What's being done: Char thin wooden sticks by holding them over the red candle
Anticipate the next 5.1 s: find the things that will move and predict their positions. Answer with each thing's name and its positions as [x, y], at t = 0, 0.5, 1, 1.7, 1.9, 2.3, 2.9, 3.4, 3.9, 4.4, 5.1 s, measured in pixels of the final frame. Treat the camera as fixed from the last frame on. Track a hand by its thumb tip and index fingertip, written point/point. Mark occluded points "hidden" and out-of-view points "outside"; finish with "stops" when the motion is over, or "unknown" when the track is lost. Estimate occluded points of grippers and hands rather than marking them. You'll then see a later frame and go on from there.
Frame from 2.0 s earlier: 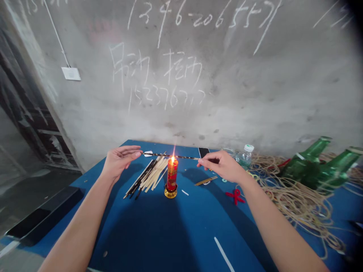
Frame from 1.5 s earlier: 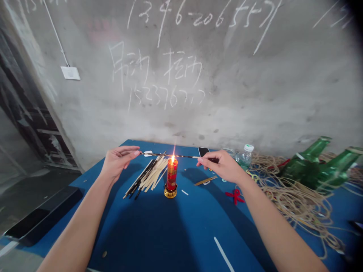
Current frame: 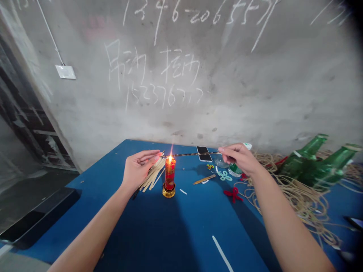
thin partly charred wooden stick: [191, 154] [194, 154] [195, 155] [167, 154] [164, 154] [155, 154] [146, 155] [143, 154] [144, 151] [145, 154] [143, 154]
left hand: [159, 158]/[158, 152] [162, 156]/[163, 151] [164, 157]/[164, 152] [139, 154]/[136, 148] [132, 154]/[131, 149] [124, 155]/[123, 149] [116, 155]/[113, 149] [113, 155]/[111, 149] [113, 151]/[112, 148] [116, 153]/[116, 149] [116, 153]/[115, 150]
right hand: [218, 150]/[224, 162] [223, 150]/[232, 164] [224, 151]/[233, 164] [203, 153]/[199, 164] [204, 151]/[199, 162] stops

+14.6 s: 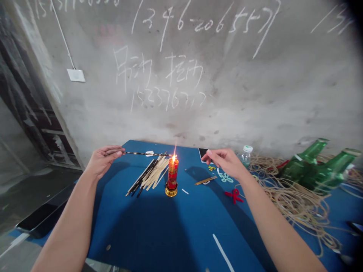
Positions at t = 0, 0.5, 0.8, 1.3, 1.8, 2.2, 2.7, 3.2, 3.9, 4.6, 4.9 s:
thin partly charred wooden stick: [147, 154] [154, 152] [165, 151] [173, 157] [174, 155] [174, 155] [175, 155] [181, 154] [189, 153] [198, 151] [201, 151]
left hand: [122, 154]/[120, 149] [128, 154]/[125, 149] [137, 155]/[134, 149] [151, 159]/[148, 154] [154, 157]/[152, 152] [155, 157]/[152, 152] [154, 157]/[151, 152] [159, 156]/[158, 151] [161, 158]/[162, 152] [162, 158]/[163, 154] [159, 156]/[161, 153]
right hand: [207, 152]/[203, 161] [207, 152]/[203, 160] [207, 151]/[203, 154] [200, 157]/[198, 154] [199, 157]/[197, 156] [199, 156]/[198, 157] [199, 156]/[199, 157] [204, 153]/[203, 157] [210, 151]/[209, 152] [219, 150]/[218, 151] [221, 150]/[220, 151]

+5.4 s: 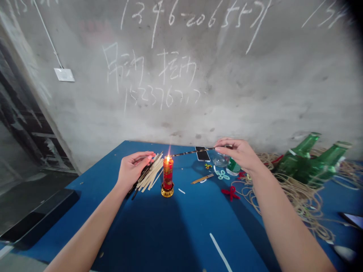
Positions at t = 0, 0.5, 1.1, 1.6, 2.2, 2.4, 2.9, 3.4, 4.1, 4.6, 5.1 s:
thin partly charred wooden stick: [196, 151] [198, 151] [196, 151] [198, 150] [197, 151] [194, 151] [180, 147] [173, 152] [169, 158] [168, 155] [165, 156]
left hand: [151, 158]/[154, 154] [151, 158]/[153, 154] [152, 158]/[154, 154] [151, 158]/[154, 154] [152, 158]/[153, 154] [152, 158]/[154, 154] [146, 155]/[148, 151] [142, 153]/[145, 148] [151, 161]/[152, 158] [147, 158]/[148, 156] [147, 159]/[148, 155]
right hand: [215, 148]/[215, 149] [218, 148]/[218, 148] [216, 148]/[216, 149] [218, 148]/[218, 148] [217, 148]/[217, 148] [215, 148]/[214, 149] [201, 148]/[202, 150] [198, 151]/[199, 153] [189, 155]/[190, 159] [190, 152]/[190, 161] [187, 153]/[186, 156]

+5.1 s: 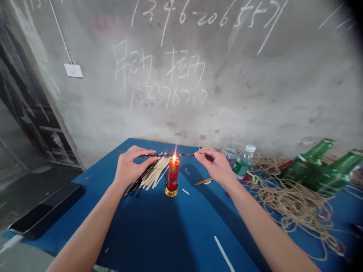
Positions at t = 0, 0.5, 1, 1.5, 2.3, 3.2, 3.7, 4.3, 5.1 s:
thin partly charred wooden stick: [174, 155] [172, 155] [172, 155] [171, 155] [164, 156] [164, 155] [158, 154] [155, 152] [154, 153]
left hand: [155, 158]/[156, 153] [152, 156]/[152, 152] [150, 155]/[150, 151] [149, 157]/[150, 152] [144, 157]/[142, 150] [142, 155]/[141, 149] [138, 155]/[136, 147] [135, 152]/[133, 145] [134, 155]/[132, 146]
right hand: [196, 154]/[194, 157] [194, 157]/[193, 158] [194, 156]/[194, 160] [194, 156]/[194, 161] [188, 160]/[188, 160] [190, 158]/[189, 162] [186, 159]/[185, 160] [185, 156]/[183, 158] [182, 157]/[181, 157]

